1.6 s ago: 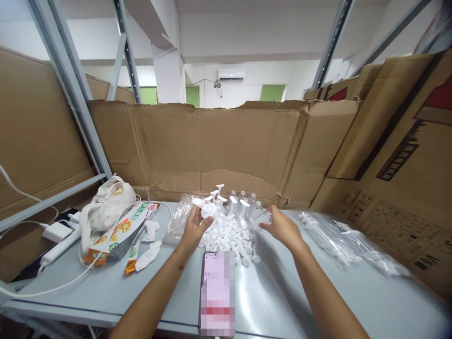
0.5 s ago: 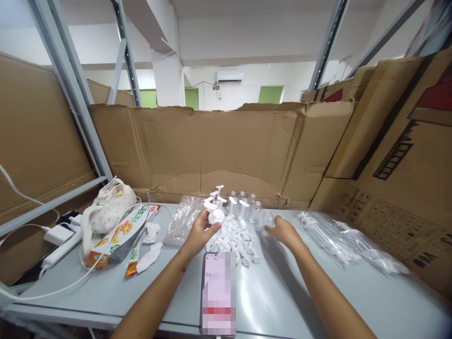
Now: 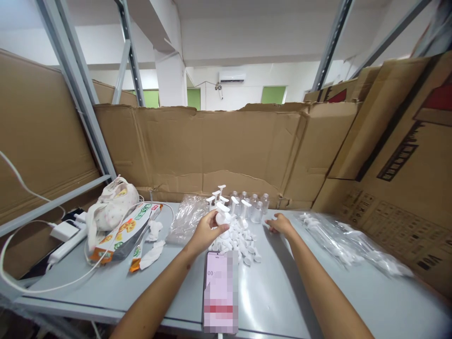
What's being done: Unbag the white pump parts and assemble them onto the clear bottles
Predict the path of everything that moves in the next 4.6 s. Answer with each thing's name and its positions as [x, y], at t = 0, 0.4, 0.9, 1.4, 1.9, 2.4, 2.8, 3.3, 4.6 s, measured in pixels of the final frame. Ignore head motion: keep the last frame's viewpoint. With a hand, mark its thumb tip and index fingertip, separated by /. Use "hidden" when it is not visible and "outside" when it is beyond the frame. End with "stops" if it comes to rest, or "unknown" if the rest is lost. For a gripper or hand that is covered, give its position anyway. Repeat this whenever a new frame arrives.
white pump plunger: [222, 216] [239, 216] [254, 210] [252, 212] stops
clear plastic bag: [329, 238] [329, 238] [329, 238] [329, 238] [327, 235] [318, 212] [226, 213] [224, 219] [226, 213]
white pump plunger: hidden hidden hidden hidden hidden [305, 201] [216, 200] [206, 213] [217, 200]
left hand: [229, 225]/[227, 214] [245, 231]/[241, 219] [228, 233]/[227, 218] [220, 236]/[223, 227] [221, 237]/[224, 228] [222, 235]/[225, 232] [220, 230]/[221, 213] [209, 217]/[207, 209] [209, 220]/[213, 219]
right hand: [264, 217]/[268, 216] [247, 214]/[241, 216] [271, 197]/[267, 201] [259, 202]/[256, 206] [297, 216]/[308, 215] [317, 220]/[327, 215] [241, 224]/[239, 208] [241, 226]/[249, 206] [261, 216]/[254, 213]

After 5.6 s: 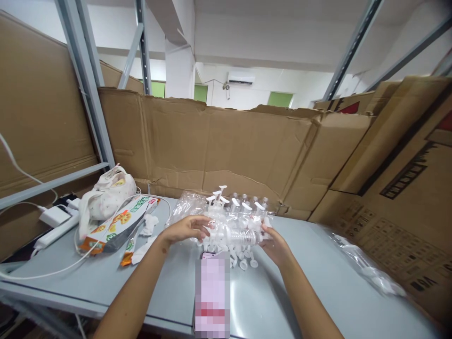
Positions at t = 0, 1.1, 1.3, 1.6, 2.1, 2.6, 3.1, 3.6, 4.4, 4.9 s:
clear plastic bag: [233, 232] [268, 219] [266, 215] [260, 212] [272, 210] [301, 210] [239, 239] [232, 238] [219, 248] [219, 255]
clear plastic bottle: [244, 235] [177, 210] [180, 213] [185, 217] stops
white pump plunger: [215, 229] [157, 223] [163, 225] [170, 229] [171, 233] stops
left hand: [208, 236]/[215, 224] [156, 226]/[157, 218] [161, 230]/[164, 222] [166, 238]/[171, 230] [173, 245]/[175, 233] [183, 240]/[182, 221] [217, 248]/[218, 251] [218, 244]/[213, 244] [216, 223]/[212, 232] [215, 223]/[210, 234]
right hand: [262, 225]/[255, 220] [287, 216]/[276, 210] [287, 213]/[278, 208] [281, 211]/[273, 206] [288, 210]/[278, 203] [312, 212]/[296, 201] [276, 240]/[257, 219] [253, 222]/[252, 217] [241, 224]/[236, 229] [236, 230]/[233, 236]

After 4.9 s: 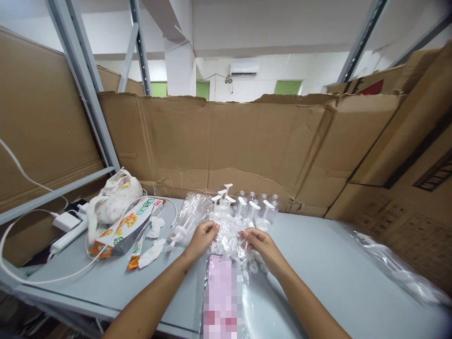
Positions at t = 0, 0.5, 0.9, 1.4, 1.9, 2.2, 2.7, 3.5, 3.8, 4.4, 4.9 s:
clear plastic bag: [226, 259] [221, 257] [233, 250] [244, 210] [251, 201] [254, 202] [236, 203] [175, 207] [171, 213] [186, 215] [190, 221]
clear plastic bottle: [188, 221] [188, 221] [188, 221] [188, 221] [188, 221] [188, 221] [188, 221] hidden hidden [225, 213] [276, 214]
white pump plunger: [176, 237] [176, 237] [176, 237] [176, 237] [176, 237] [176, 237] [176, 237] [176, 237] [191, 234] [238, 225] [316, 205]
left hand: [220, 225]/[216, 236] [217, 223]/[214, 231] [226, 235]/[224, 233] [220, 225]/[221, 218] [226, 242]/[232, 234] [222, 226]/[224, 226] [219, 224]/[214, 210] [162, 228]/[160, 212] [154, 232]/[156, 218] [169, 224]/[172, 212] [183, 226]/[185, 217]
right hand: [243, 231]/[240, 238] [246, 232]/[241, 228] [256, 224]/[252, 227] [252, 228]/[246, 228] [262, 226]/[251, 218] [244, 246]/[238, 218] [244, 234]/[243, 217] [187, 239]/[173, 228] [188, 233]/[182, 230] [232, 232]/[235, 212] [304, 215]/[295, 198]

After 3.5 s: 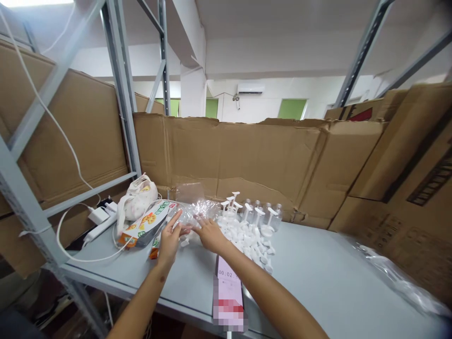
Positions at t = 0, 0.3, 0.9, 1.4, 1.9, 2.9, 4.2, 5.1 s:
clear plastic bag: [192, 207] [190, 211] [201, 215] [203, 221] stops
clear plastic bottle: hidden hidden [235, 212] [278, 214] [253, 230] [249, 233] [249, 238] [245, 237]
white pump plunger: [185, 240] [202, 236] [247, 223] [309, 207] [277, 224] [276, 230] [268, 234] [279, 232]
left hand: [183, 222]/[180, 210] [176, 225]/[176, 215] [187, 220]/[189, 211] [197, 225]/[198, 217] [251, 242]/[243, 232] [245, 239]/[240, 235] [251, 250]/[251, 229] [252, 247]/[250, 236]
right hand: [200, 237]/[189, 226] [201, 232]/[195, 229] [241, 229]/[245, 211] [300, 215]/[294, 202] [269, 226]/[265, 222] [264, 230]/[263, 223] [258, 235]/[256, 226] [280, 226]/[271, 223]

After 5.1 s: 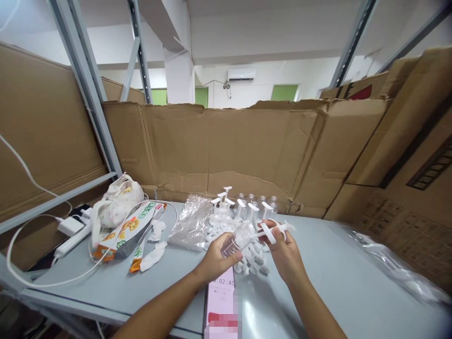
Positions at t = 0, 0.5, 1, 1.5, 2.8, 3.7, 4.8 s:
clear plastic bottle: [235, 243] [224, 227] [228, 239] [234, 243] [229, 235] [283, 214] [279, 213]
white pump plunger: [273, 231] [301, 223] [251, 230] [257, 234] [268, 227] stops
clear plastic bag: [393, 267] [393, 267] [393, 267] [393, 267] [393, 267] [393, 267] [357, 208]
left hand: [244, 254]/[242, 239] [229, 238]/[232, 229] [227, 235]/[237, 235] [238, 247]/[242, 242] [234, 241]/[230, 231] [235, 244]/[240, 245] [232, 241]/[240, 240]
right hand: [274, 227]/[264, 223] [297, 220]/[287, 217] [247, 239]/[242, 231] [253, 232]/[248, 230] [275, 232]/[275, 233] [275, 219]/[281, 214] [385, 222]/[378, 213]

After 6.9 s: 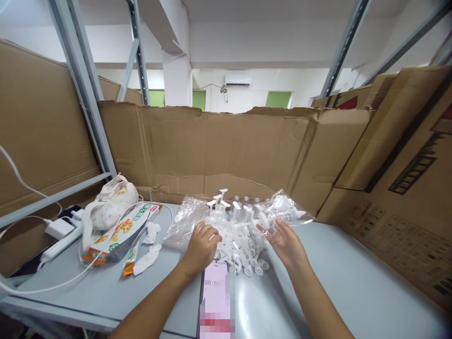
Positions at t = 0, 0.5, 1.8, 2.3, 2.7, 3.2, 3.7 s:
clear plastic bag: [268, 217] [269, 215] [292, 204] [306, 201] [322, 199] [230, 297] [221, 262]
clear bottle with white pump: [234, 229] [232, 230] [191, 232] [176, 229] [177, 239] stops
left hand: [215, 241]/[223, 244] [221, 236]/[218, 228] [166, 231]/[167, 227] [160, 244]/[166, 237] [175, 265]/[182, 248] [205, 219]/[206, 222] [212, 218]/[210, 220]
right hand: [277, 218]/[276, 219] [268, 223]/[266, 214] [273, 211]/[278, 200] [282, 206]/[286, 189] [293, 205]/[291, 189] [236, 263]/[225, 250] [244, 220]/[244, 224]

